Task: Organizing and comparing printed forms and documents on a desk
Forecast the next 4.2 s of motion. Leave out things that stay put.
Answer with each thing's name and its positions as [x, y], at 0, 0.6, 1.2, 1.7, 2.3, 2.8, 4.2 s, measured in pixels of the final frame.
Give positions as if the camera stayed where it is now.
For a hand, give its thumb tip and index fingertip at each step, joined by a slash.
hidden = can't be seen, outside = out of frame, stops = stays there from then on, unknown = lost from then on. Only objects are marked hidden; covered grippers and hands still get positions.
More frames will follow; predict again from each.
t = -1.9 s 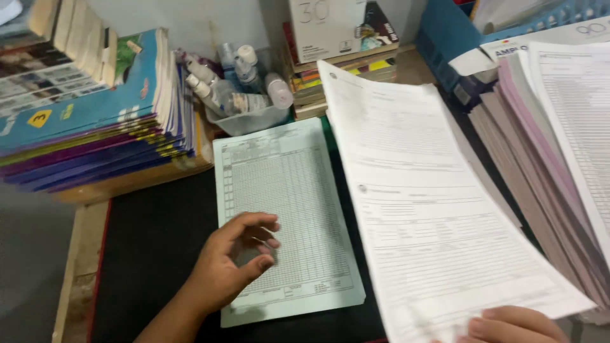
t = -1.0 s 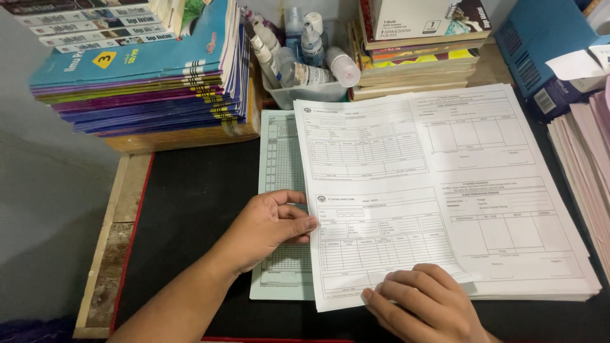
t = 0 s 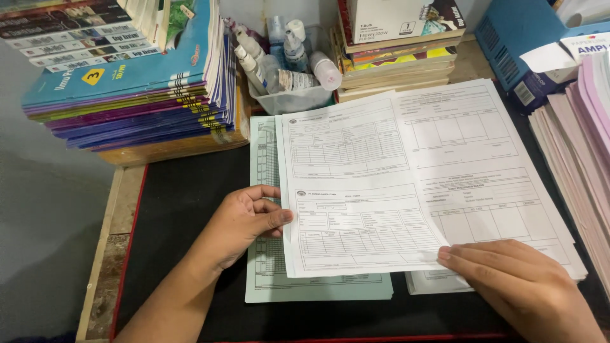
white two-section form: [355, 186] [376, 204] [448, 183] [437, 182] [438, 182] [455, 180] [464, 177]
green grid form: [282, 176] [303, 223] [303, 206] [306, 203] [309, 202] [309, 202] [316, 198]
left hand: [291, 216]/[285, 199] [278, 218]/[274, 195] [244, 223]/[242, 181] [253, 211]/[246, 175] [254, 206]/[246, 167] [254, 207]/[247, 167] [254, 194]/[235, 181]
right hand: [463, 275]/[444, 257] [505, 270]/[492, 257] [575, 261]/[570, 242] [500, 259]/[496, 239] [490, 308]/[463, 268] [526, 277]/[509, 267] [398, 292]/[388, 280]

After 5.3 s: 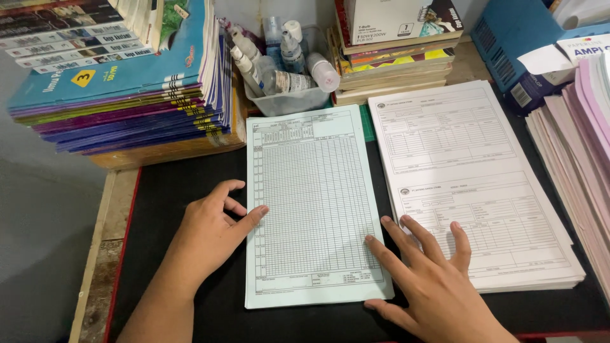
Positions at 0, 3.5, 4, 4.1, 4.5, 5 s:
green grid form: [313, 202] [262, 228] [262, 228] [262, 228] hidden hidden
white checklist form: hidden [488, 204] [345, 207] [344, 202] [363, 198] [486, 192]
green grid form: hidden [392, 284] [392, 166] [394, 162] [315, 232] [310, 204]
left hand: [264, 212]/[246, 186] [285, 222]/[287, 198] [288, 217]/[293, 201] [287, 216]/[290, 200] [279, 209]/[274, 198] [259, 214]/[250, 195]
right hand: [365, 306]/[369, 242] outside [364, 320]/[357, 308] [371, 317]/[359, 302] [450, 308]/[425, 287] [552, 338]/[531, 275]

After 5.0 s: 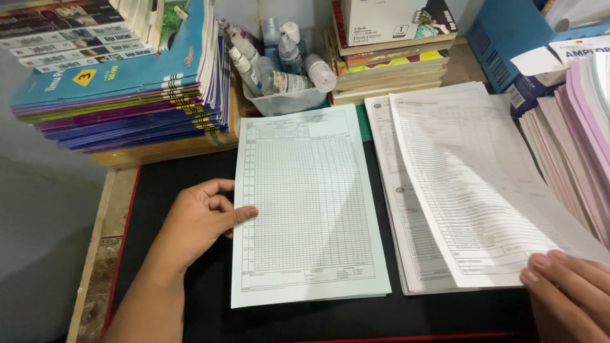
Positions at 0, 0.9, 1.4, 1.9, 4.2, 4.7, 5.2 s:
white checklist form: [477, 191] [462, 183] [461, 181] [458, 181] [466, 182] stops
white checklist form: hidden hidden hidden hidden outside outside [573, 177]
left hand: [255, 212]/[246, 193] [246, 192]/[227, 193] [246, 191]/[233, 189] [232, 181]/[236, 188] [259, 206]/[267, 195] [261, 208]/[267, 196] [285, 222]/[285, 210]
right hand: [538, 332]/[519, 271] [490, 280]/[483, 270] [486, 285]/[476, 269] [484, 285]/[467, 268] [595, 274]/[590, 272] unknown

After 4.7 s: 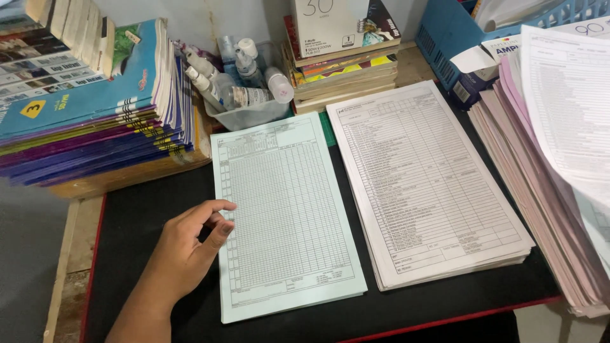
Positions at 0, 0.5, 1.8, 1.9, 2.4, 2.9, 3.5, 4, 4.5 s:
white checklist form: [566, 144] [509, 163] [406, 184] [404, 182] [403, 178] [405, 179] [402, 178] [366, 116] [366, 116]
green grid form: [599, 229] [599, 229] [599, 229] [599, 229] [599, 229] [599, 229] [599, 229] [595, 161] [561, 174]
left hand: [229, 224]/[237, 211] [256, 236]/[256, 224] [257, 238]/[249, 218] [256, 238]/[248, 218] [255, 238]/[248, 219] [254, 238]/[249, 218] [254, 240]/[249, 217] [254, 239]/[249, 217] [263, 248]/[264, 229]

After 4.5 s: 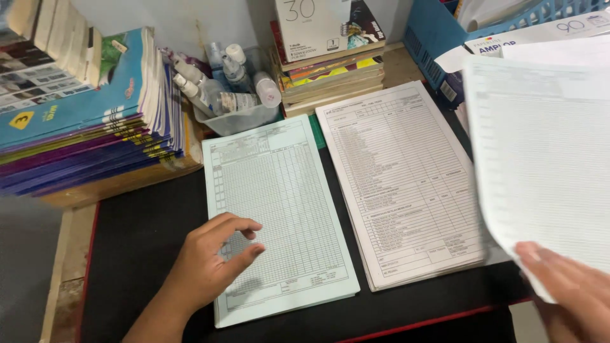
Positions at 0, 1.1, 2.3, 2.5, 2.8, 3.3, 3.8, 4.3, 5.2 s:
green grid form: [548, 167] [289, 222] [264, 228] [267, 226] [272, 222] [259, 324] stops
white checklist form: hidden [315, 137] [396, 218] [401, 212] [412, 204] [427, 216] [414, 225] [277, 163] [411, 194]
left hand: [261, 249]/[262, 230] [256, 233]/[262, 215] [212, 217]/[197, 188] [213, 222]/[194, 187] [223, 220]/[193, 186] [245, 223]/[238, 212] [254, 268]/[265, 241] [242, 229]/[246, 229] [193, 207]/[186, 188]
right hand: [563, 302]/[525, 252] [341, 319]/[340, 265] [447, 217]/[446, 203] [468, 213]/[466, 198] [476, 213]/[474, 194] [492, 234]/[490, 219] [420, 283]/[411, 265] [378, 210]/[393, 191] [449, 156]/[467, 100]

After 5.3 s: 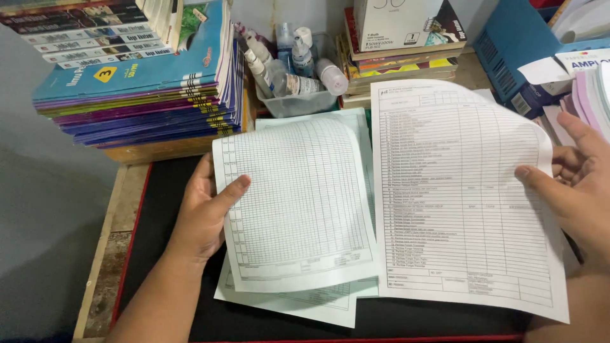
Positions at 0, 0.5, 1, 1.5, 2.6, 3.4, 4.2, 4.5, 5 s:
green grid form: [291, 305] [291, 305] [291, 305] [291, 305] [291, 305] [291, 305] [380, 239] [383, 238] [271, 191]
white checklist form: [465, 195] [464, 190] [458, 189] [467, 189] [466, 182] stops
green grid form: [295, 205] [301, 202] [303, 203] [322, 206] [320, 214] [319, 215] [309, 239] [313, 237] [333, 224]
left hand: [246, 180]/[236, 152] [262, 196]/[252, 159] [263, 195]/[217, 141] [259, 195]/[244, 141] [342, 326]/[260, 238] [307, 317]/[322, 308] [284, 327]/[269, 326] [280, 325]/[268, 329] [305, 309]/[291, 307]
right hand: [519, 171]/[559, 114] [532, 173]/[556, 125] [458, 306]/[433, 250] [531, 306]/[505, 268] [506, 269]/[488, 257] [515, 267]/[488, 255] [519, 268]/[489, 257] stops

